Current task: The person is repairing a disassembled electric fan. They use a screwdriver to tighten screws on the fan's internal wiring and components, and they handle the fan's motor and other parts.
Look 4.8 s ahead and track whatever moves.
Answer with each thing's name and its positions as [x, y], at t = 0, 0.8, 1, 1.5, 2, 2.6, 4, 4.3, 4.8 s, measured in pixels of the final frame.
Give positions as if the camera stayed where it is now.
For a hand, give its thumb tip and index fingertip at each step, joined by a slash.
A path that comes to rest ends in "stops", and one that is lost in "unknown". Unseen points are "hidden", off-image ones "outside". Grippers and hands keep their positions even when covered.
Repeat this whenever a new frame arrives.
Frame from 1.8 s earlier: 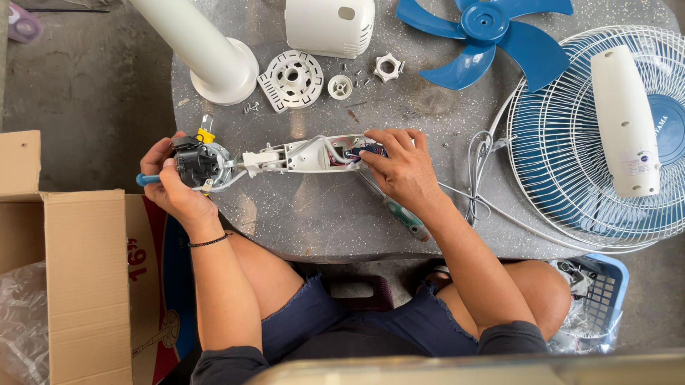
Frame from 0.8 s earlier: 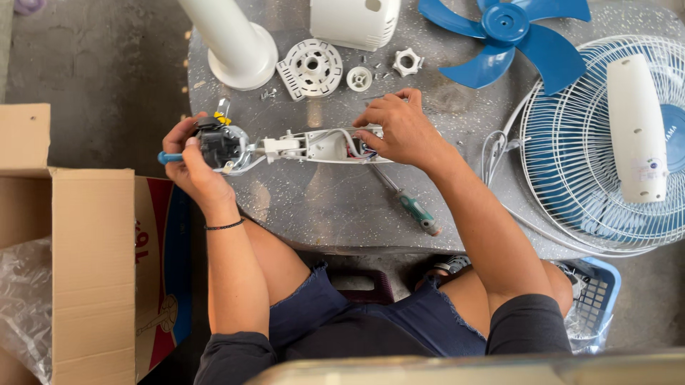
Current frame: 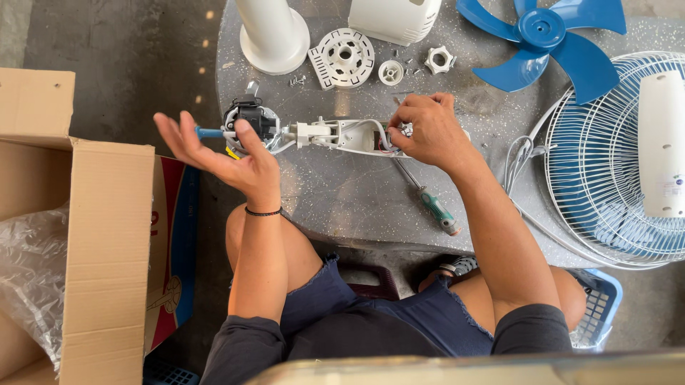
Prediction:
fan motor with white switch housing: [334, 135] [360, 141] stops
green-handled screwdriver: [426, 197] [426, 197] [426, 197] [438, 207] [449, 147] [409, 149] [489, 128] [460, 174] [436, 192]
left hand: [238, 124]/[188, 115] [378, 168]/[377, 120] [379, 169]/[385, 121] [383, 167]/[380, 134] [396, 161]/[379, 129] [393, 161]/[390, 136] [396, 147]/[377, 132] stops
right hand: [392, 131]/[397, 131] [499, 183]/[502, 174] [466, 207]/[474, 194] [458, 218]/[464, 202] [446, 148]/[450, 132] [411, 164]/[406, 136] [473, 170]/[468, 158] [474, 207]/[470, 203] [455, 208]/[444, 208]

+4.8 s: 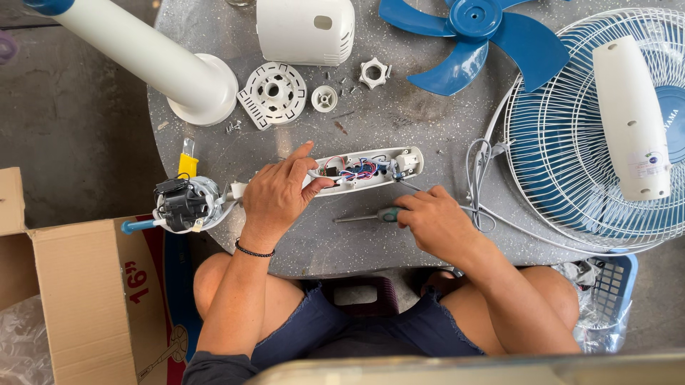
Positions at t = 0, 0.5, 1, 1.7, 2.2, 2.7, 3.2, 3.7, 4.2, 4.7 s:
left hand: [332, 181]/[308, 168] [333, 182]/[310, 168] [333, 184]/[309, 168] [334, 186]/[311, 168] [336, 190]/[316, 153] [329, 183]/[311, 158] [329, 191]/[327, 179] [325, 180]/[324, 177] [322, 172]/[309, 183] [324, 173]/[310, 182]
right hand: [415, 224]/[404, 225] [374, 197]/[380, 189] [358, 190]/[353, 176] [353, 190]/[349, 169] [360, 170]/[362, 160] [356, 181]/[361, 174] [354, 184]/[360, 177] [356, 189]/[355, 178] [355, 196]/[351, 182] [470, 164]/[475, 148]

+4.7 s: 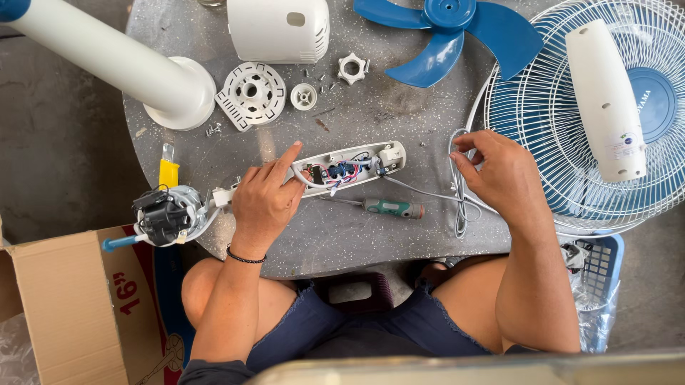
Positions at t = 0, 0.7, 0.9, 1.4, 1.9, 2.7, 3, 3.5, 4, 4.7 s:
green-handled screwdriver: [376, 205] [375, 204] [374, 206] [506, 158] [463, 134] [437, 148] [399, 157] [399, 162] [391, 166] [404, 142]
small metal screw: [423, 144] [423, 144] [423, 144] [423, 144] [422, 142] [356, 163] [323, 173] [321, 174] [319, 176] hidden
left hand: [306, 177]/[293, 186] [307, 174]/[292, 185] [306, 175]/[295, 183] [307, 173]/[294, 184] [307, 172]/[295, 182] [312, 181]/[299, 160] [318, 187]/[312, 171] [312, 183]/[312, 177] [311, 183]/[313, 177] [299, 185]/[302, 158]
right hand: [451, 158]/[455, 142] [405, 215]/[404, 202] [403, 216]/[399, 206] [520, 143]/[519, 133] [467, 130]/[486, 121] [495, 134]/[480, 125] [448, 145]/[435, 136] [448, 154]/[437, 140] [434, 162]/[429, 145] [447, 141]/[444, 125]

